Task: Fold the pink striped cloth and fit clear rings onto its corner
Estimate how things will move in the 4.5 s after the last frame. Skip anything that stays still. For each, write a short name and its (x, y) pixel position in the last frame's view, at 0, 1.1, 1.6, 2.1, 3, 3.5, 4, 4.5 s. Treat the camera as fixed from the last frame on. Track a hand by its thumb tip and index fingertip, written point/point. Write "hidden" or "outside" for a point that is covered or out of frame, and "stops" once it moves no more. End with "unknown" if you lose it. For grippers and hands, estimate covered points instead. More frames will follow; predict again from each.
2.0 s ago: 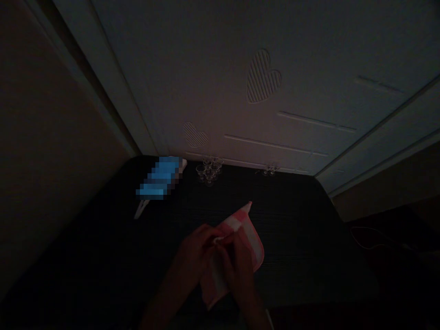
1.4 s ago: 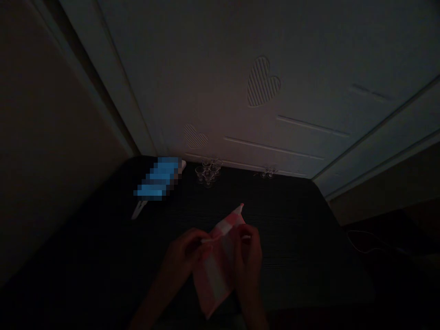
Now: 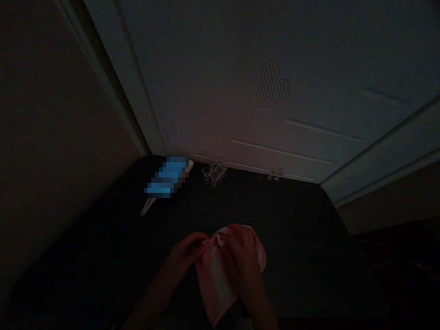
pink and white striped cloth: (225, 268) (228, 270) (228, 267) (224, 265) (222, 273) (220, 273) (215, 269) (215, 271)
left hand: (206, 245)/(211, 242) (210, 254)/(210, 245) (215, 250)/(213, 246) (212, 245)/(213, 238) (214, 244)/(212, 238) (214, 245)/(216, 229) (218, 237)/(215, 234) (217, 248)/(218, 245)
right hand: (226, 247)/(219, 235) (234, 248)/(227, 241) (236, 252)/(228, 252) (233, 251)/(232, 234) (228, 263)/(229, 243) (224, 260)/(221, 242) (218, 259)/(227, 246) (217, 260)/(225, 249)

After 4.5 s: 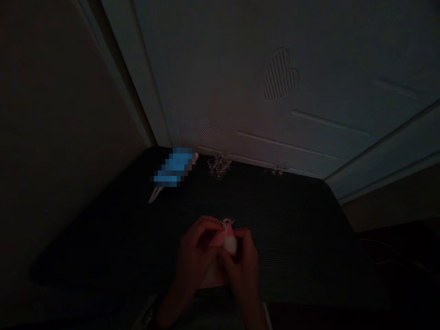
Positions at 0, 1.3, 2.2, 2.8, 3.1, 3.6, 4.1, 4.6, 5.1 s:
pink and white striped cloth: (219, 258) (215, 264) (226, 262) (230, 262) (232, 259) (226, 258) (223, 264) (216, 259) (214, 258)
small clear stemmed glass: (228, 224) (220, 228) hidden hidden hidden (249, 235) (243, 232) (234, 233) (232, 234)
left hand: (221, 236)/(222, 234) (217, 231)/(209, 229) (228, 246)/(235, 231) (230, 248)/(235, 229) (225, 246)/(233, 229) (221, 240)/(231, 227) (226, 238)/(235, 226) (216, 221)/(221, 218) (216, 221)/(221, 218)
right hand: (221, 249)/(229, 238) (229, 238)/(229, 222) (241, 233)/(242, 227) (251, 232)/(249, 230) (259, 228)/(254, 232) (255, 229)/(252, 233) (257, 228)/(255, 232) (243, 235)/(244, 234) (240, 238)/(240, 238)

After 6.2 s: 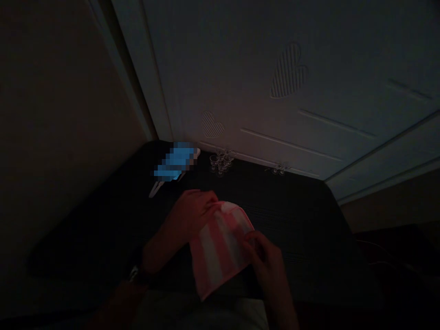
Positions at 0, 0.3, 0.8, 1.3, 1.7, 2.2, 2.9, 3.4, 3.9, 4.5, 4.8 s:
pink and white striped cloth: (220, 246) (221, 246) (223, 245) (232, 235) stops
small clear stemmed glass: (246, 236) (254, 236) (253, 235) (260, 216) (231, 219) (259, 222) (261, 224) (215, 218) (262, 222) (216, 249) (263, 246)
left hand: (219, 205)/(219, 206) (214, 201)/(220, 193) (214, 229)/(223, 210) (217, 240)/(219, 220) (212, 232)/(219, 213) (211, 236)/(217, 210) (213, 237)/(216, 209) (203, 235)/(210, 216) (204, 234)/(210, 215) (202, 255)/(212, 231) (202, 252)/(213, 229)
right hand: (246, 242)/(243, 244) (246, 237)/(246, 240) (252, 236)/(248, 239) (262, 215)/(256, 219) (232, 218)/(226, 222) (259, 220)/(254, 221) (258, 224)/(253, 227) (216, 221)/(210, 219) (259, 222)/(254, 224) (217, 248)/(213, 253) (260, 244)/(254, 247)

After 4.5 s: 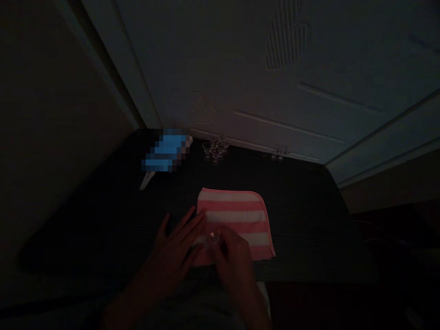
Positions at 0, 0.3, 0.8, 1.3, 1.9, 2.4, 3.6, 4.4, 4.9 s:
small clear stemmed glass: (213, 238) (262, 233) (219, 244) (237, 225) (268, 209) (254, 212) (210, 217) (225, 223) (261, 212)
left hand: (200, 245)/(209, 221) (200, 242)/(210, 219) (199, 243)/(209, 219) (200, 243)/(208, 218) (201, 242)/(208, 218) (201, 243)/(208, 218) (203, 230)/(208, 210) (205, 235)/(212, 214) (206, 233)/(215, 213)
right hand: (215, 238)/(210, 242) (258, 231)/(253, 235) (226, 240)/(222, 246) (239, 222)/(232, 227) (267, 208)/(262, 210) (249, 209)/(245, 212) (213, 214)/(209, 220) (227, 221)/(221, 228) (258, 211)/(254, 215)

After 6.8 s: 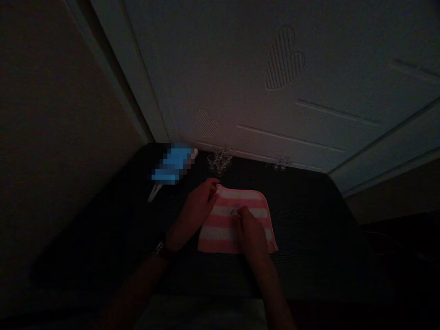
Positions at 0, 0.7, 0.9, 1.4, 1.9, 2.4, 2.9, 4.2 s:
pink and white striped cloth: (236, 221) (234, 210) stops
small clear stemmed glass: (236, 214) (230, 190) stops
left hand: (216, 195)/(221, 183) (220, 189)/(223, 179) (220, 188)/(222, 179) (224, 193)/(223, 185) (222, 192)/(217, 189) (219, 188)/(210, 186) stops
right hand: (238, 216)/(237, 217) (236, 196)/(235, 202) (237, 196)/(236, 202) (237, 199)/(235, 203) (238, 199)/(241, 188) (240, 200)/(241, 192) (242, 198)/(240, 199) (243, 198)/(240, 202)

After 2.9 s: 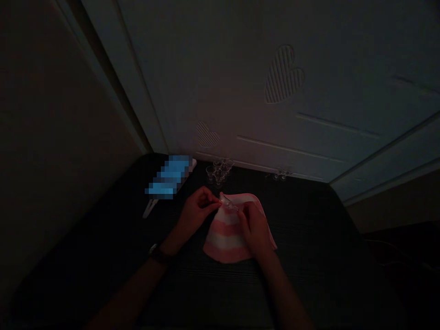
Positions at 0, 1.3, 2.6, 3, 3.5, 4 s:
right hand: (243, 212)/(241, 213) (244, 212)/(241, 215) (235, 219)/(242, 198) (239, 214)/(241, 201) (242, 212)/(242, 198) (240, 212)/(240, 208)

